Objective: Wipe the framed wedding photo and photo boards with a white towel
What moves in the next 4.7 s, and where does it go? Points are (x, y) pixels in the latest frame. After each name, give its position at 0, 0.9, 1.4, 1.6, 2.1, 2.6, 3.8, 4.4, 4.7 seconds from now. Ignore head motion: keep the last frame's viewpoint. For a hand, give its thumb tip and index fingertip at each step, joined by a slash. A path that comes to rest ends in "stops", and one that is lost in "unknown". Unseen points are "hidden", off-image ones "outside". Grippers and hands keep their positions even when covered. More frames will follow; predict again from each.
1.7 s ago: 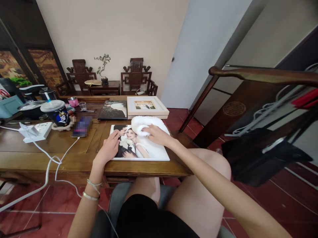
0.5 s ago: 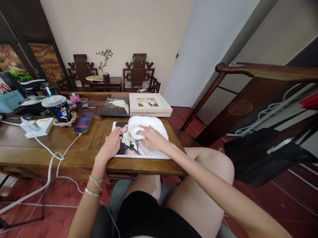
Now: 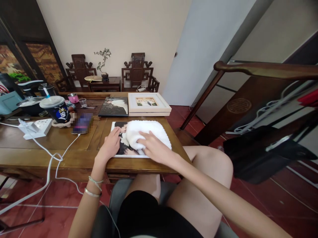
white fluffy towel: (147, 135) (139, 121) (147, 150) (154, 148) (136, 139) (158, 139) (159, 125) (160, 133) (154, 120)
right hand: (146, 147)/(135, 145) (135, 127)/(128, 126) (153, 167)/(139, 169) (162, 166)/(147, 166) (137, 155)/(124, 154) (166, 154)/(152, 153) (163, 135)/(153, 133) (168, 145)/(156, 144) (159, 129)/(149, 128)

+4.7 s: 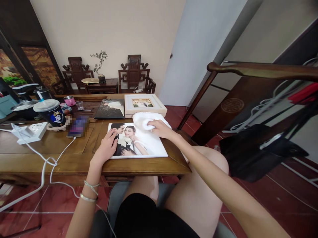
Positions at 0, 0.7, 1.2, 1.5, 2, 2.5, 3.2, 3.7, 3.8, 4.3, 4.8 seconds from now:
white fluffy towel: (150, 122) (161, 151) (149, 123) (159, 139) (155, 137) (151, 129) (150, 128) (148, 128) (152, 137) (145, 134) (142, 126)
right hand: (154, 130)/(146, 129) (177, 170)/(164, 173) (155, 132)/(147, 132) (167, 154)/(156, 155) (164, 149)/(153, 150) (158, 140)/(149, 140) (158, 139)/(149, 139) (153, 137)/(144, 137) (157, 149)/(145, 148) (150, 146)/(139, 147) (140, 135)/(133, 134)

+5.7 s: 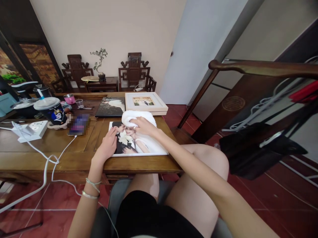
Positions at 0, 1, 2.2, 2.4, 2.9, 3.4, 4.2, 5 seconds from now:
white fluffy towel: (138, 120) (134, 123) (146, 131) (131, 140) (148, 139) (121, 121) (157, 140) (150, 120)
left hand: (116, 137)/(119, 129) (116, 137)/(120, 129) (116, 134)/(118, 126) (112, 129)/(114, 121) (119, 136)/(122, 130) stops
right hand: (137, 127)/(129, 125) (132, 132)/(124, 129) (140, 142)/(132, 138) (130, 154)/(119, 153) (151, 151)/(141, 151) (114, 126)/(112, 126) (162, 155)/(153, 156) (148, 125)/(146, 127)

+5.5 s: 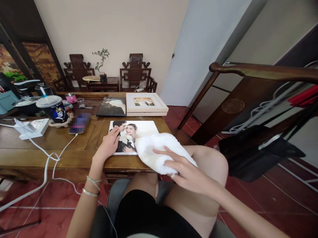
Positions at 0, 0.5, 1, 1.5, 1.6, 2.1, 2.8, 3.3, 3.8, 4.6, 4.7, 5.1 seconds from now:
white fluffy towel: (162, 151) (151, 122) (157, 137) (155, 135) (152, 127) (156, 137) (150, 120) (158, 147) (148, 124) (149, 147) (148, 139) (143, 122)
right hand: (175, 172)/(165, 175) (149, 128)/(147, 131) (162, 150)/(153, 151) (160, 147)/(153, 148) (153, 136)/(150, 138) (161, 149)/(152, 149) (148, 127)/(147, 129) (168, 165)/(158, 168) (149, 133)/(143, 133) (157, 164)/(145, 165) (152, 153)/(142, 153) (141, 131)/(134, 130)

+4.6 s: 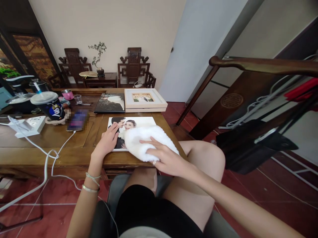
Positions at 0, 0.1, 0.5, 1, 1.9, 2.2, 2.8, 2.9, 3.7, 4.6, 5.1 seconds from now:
white fluffy towel: (149, 143) (147, 135) (142, 118) (143, 140) (153, 139) (155, 129) (142, 146) (153, 142) (130, 116) (154, 126) (153, 123)
right hand: (156, 159)/(145, 161) (151, 148)/(141, 149) (140, 127)/(133, 126) (149, 156)/(136, 155) (158, 155)/(147, 156) (152, 140)/(142, 137) (149, 163)/(136, 164) (158, 158)/(146, 158) (127, 121)/(122, 121) (157, 136)/(150, 137) (154, 133)/(148, 132)

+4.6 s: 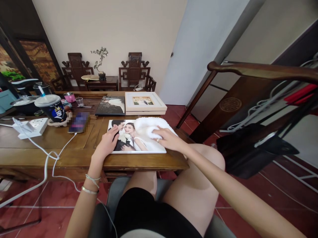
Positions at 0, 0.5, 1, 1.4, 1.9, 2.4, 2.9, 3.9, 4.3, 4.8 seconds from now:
white fluffy towel: (154, 129) (153, 126) (159, 144) (149, 120) (158, 142) (151, 127) (153, 133) (148, 122) (158, 154) (140, 120)
right hand: (156, 138)/(150, 139) (154, 135)/(147, 135) (168, 159)/(158, 161) (149, 127)/(147, 129) (165, 158)/(157, 160) (152, 136)/(146, 136) (156, 144)/(147, 144) (150, 132)/(143, 131) (169, 173)/(159, 176) (137, 127)/(129, 126)

